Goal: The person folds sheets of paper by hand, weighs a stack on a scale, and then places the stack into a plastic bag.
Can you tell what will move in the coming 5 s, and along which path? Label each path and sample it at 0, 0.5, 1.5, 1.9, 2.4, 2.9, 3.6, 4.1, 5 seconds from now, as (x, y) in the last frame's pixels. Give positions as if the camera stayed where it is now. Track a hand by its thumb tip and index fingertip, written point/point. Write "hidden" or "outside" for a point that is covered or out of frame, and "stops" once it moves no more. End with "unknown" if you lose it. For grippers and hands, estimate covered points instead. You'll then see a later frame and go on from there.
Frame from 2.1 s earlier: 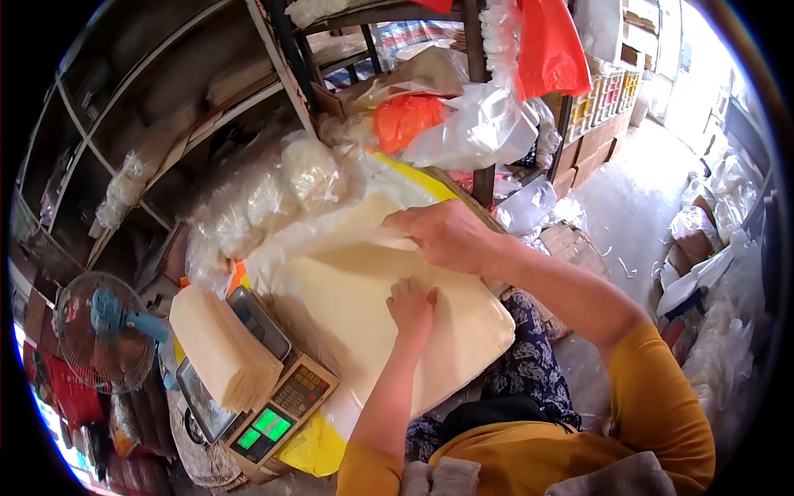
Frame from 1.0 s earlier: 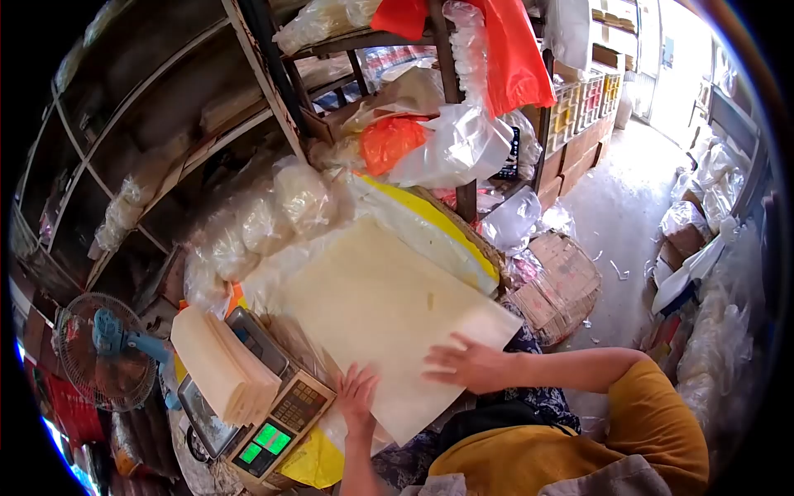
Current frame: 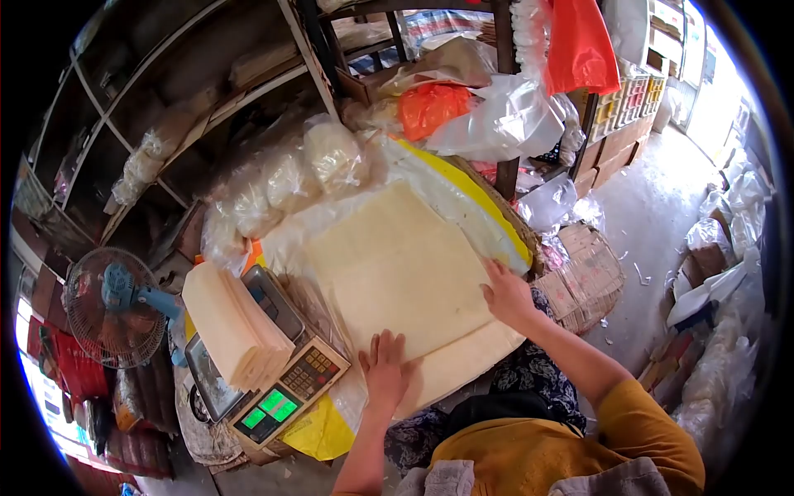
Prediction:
cream paper sheet: (399, 275) (411, 278) (414, 298) (424, 318) (425, 306) (415, 319) (213, 326) (213, 326) hidden
left hand: (416, 361)/(401, 338) (382, 364)/(383, 352) (409, 358)/(396, 330) (382, 361)/(372, 343) (403, 324)/(382, 307) (422, 356)/(403, 334) (272, 372)/(247, 360) (389, 402)/(356, 387) (390, 402)/(357, 386)
right hand: (480, 292)/(482, 272) (428, 338)/(415, 313) (460, 317)/(466, 283) (475, 329)/(466, 301) (444, 303)/(440, 271) (441, 329)/(447, 305) (457, 353)/(427, 346) (407, 388)/(408, 379) (403, 353)/(404, 351)

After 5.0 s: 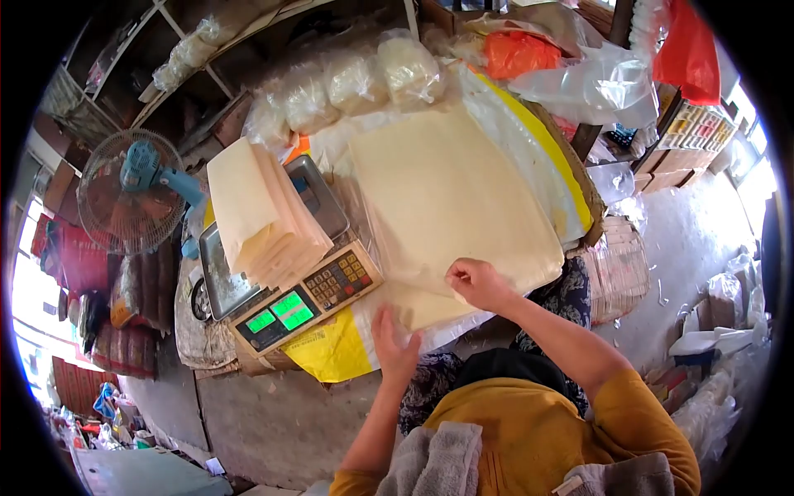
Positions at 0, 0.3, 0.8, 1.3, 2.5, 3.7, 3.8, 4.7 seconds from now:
cream paper sheet: (449, 211) (449, 208) (452, 199) (432, 161) (447, 203) (445, 224) (453, 248) (461, 231)
left hand: (416, 332)/(388, 305) (416, 309)/(402, 290) (450, 287)/(445, 271) (469, 292)/(450, 258) (400, 261)/(389, 256) (416, 276)/(367, 248) (420, 288)/(388, 256) (429, 286)/(425, 255)
right hand: (449, 280)/(449, 279) (435, 289)/(439, 284) (466, 285)/(453, 263) (509, 186)/(489, 170) (531, 232)/(530, 223) (506, 278)/(484, 262) (524, 290)/(503, 279) (509, 275)/(503, 226)

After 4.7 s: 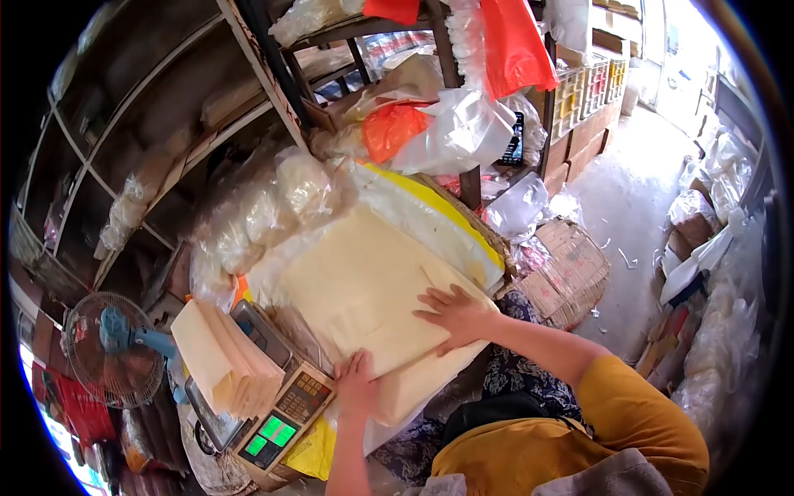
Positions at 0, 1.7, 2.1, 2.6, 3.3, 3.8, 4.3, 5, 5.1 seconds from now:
cream paper sheet: (387, 322) (372, 307) (390, 316) (247, 321) (201, 353) (201, 353) hidden hidden hidden
cream paper sheet: hidden hidden hidden (386, 308) (386, 308) (380, 307) (376, 285) (365, 259) (380, 274)
left hand: (381, 376)/(366, 353) (380, 337)/(353, 326) (355, 358)/(337, 353) (275, 378)/(229, 354) (194, 396)/(166, 386) (386, 424)/(386, 412) (419, 371)/(399, 346) (421, 361)/(387, 329) (399, 359)/(370, 338)
right hand: (441, 343)/(416, 306) (415, 319)/(407, 293) (416, 319)/(412, 300) (436, 366)/(424, 352) (410, 397)/(399, 396) (389, 391)/(391, 388) (408, 318)/(414, 311) (405, 326)/(383, 318) (426, 355)/(403, 351)

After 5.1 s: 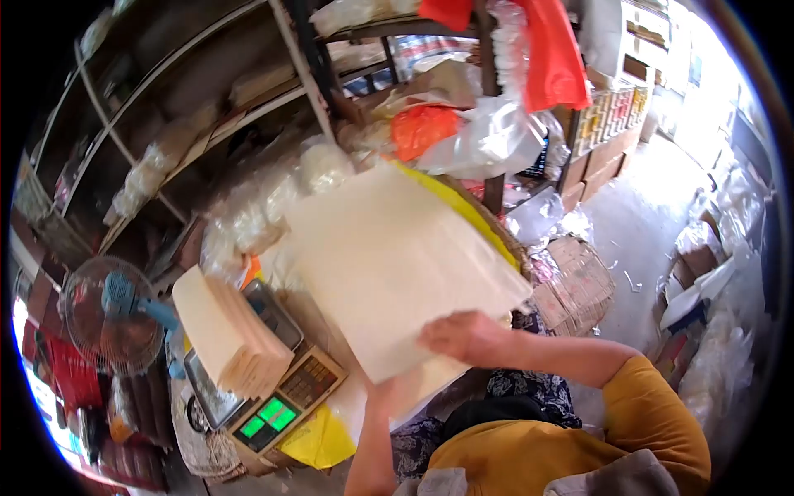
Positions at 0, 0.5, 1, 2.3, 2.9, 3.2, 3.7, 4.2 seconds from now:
cream paper sheet: (399, 267) (398, 304) (389, 293) (387, 321) (405, 312) (402, 313) (403, 315) (412, 316)
left hand: (411, 352)/(384, 328) (374, 385)/(377, 381) (354, 344)/(344, 338) (370, 371)/(346, 356) (407, 362)/(386, 335) (407, 368)/(386, 337) (367, 337)/(347, 330) (392, 331)/(367, 315)
right hand: (443, 347)/(421, 341) (512, 317)/(487, 318) (464, 284)/(465, 282) (463, 347)/(437, 341) (455, 317)/(461, 302) (457, 346)/(438, 304) (454, 297)/(466, 299) (434, 310)/(427, 286)

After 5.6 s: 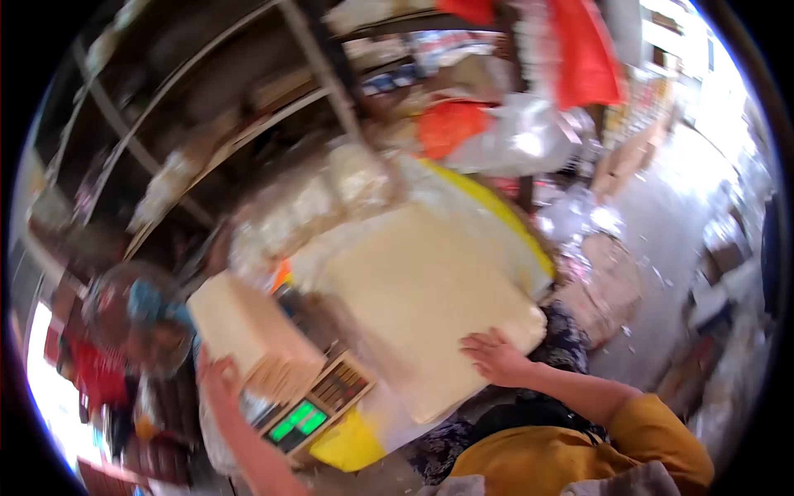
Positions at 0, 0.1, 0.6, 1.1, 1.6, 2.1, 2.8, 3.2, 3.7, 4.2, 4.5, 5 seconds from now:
cream paper sheet: (424, 304) (424, 304) (424, 304) (424, 304) (420, 303) (425, 294) (402, 236) (419, 284) (434, 312) (429, 317) (416, 286) (421, 291)
left hand: (229, 363)/(206, 335) (216, 342)/(187, 324) (266, 324)/(252, 309) (341, 408)/(334, 396) (413, 416)/(407, 408) (451, 382)/(443, 366) (466, 361)/(436, 329) (447, 365)/(421, 337) (419, 403)/(431, 388) (395, 381)/(391, 369) (427, 370)/(407, 349) (417, 377)/(410, 363)
right hand: (477, 368)/(465, 352) (476, 368)/(464, 352) (476, 365)/(464, 352) (442, 403)/(441, 400) (443, 405)/(443, 404) (463, 374)/(452, 359) (472, 258)/(462, 247) (481, 354)/(461, 343) (545, 362)/(541, 357) (515, 310)/(513, 302) (489, 292)/(493, 277) (479, 330)/(470, 309)

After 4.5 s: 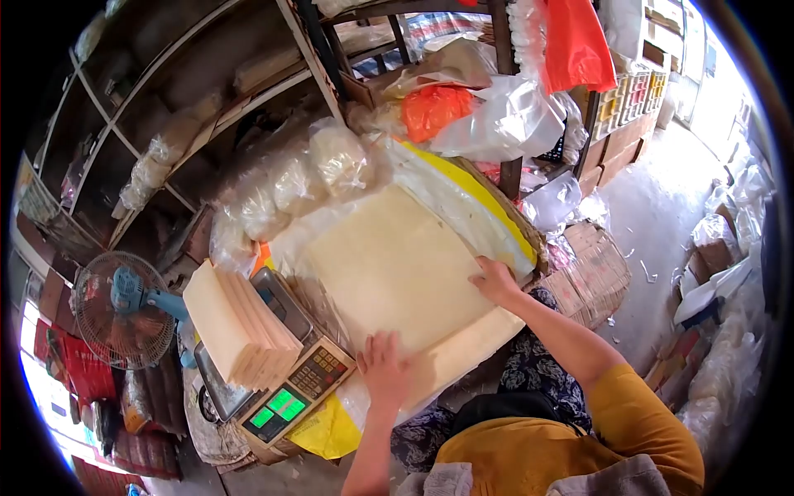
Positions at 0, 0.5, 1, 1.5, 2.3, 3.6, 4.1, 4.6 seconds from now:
stack of folded cream sheets: (239, 327) (239, 327) (239, 327) (239, 327) (239, 327) (242, 327) (267, 346) (285, 352)
cream paper sheet: (397, 270) (403, 276) (389, 311) (408, 305) (421, 310) (428, 323) (436, 319) (435, 280)
left hand: (407, 356)/(386, 335) (397, 363)/(390, 349) (368, 359)/(331, 345) (388, 351)/(369, 339) (384, 338)/(363, 323) (254, 393)/(262, 383) (263, 401)/(273, 375) (291, 408)/(302, 386)
right hand: (472, 278)/(476, 262) (460, 316)/(452, 295) (448, 341)/(424, 333) (467, 312)/(474, 306) (466, 298)/(476, 291) (455, 336)/(466, 304) (457, 336)/(462, 309) (468, 306)/(464, 264)

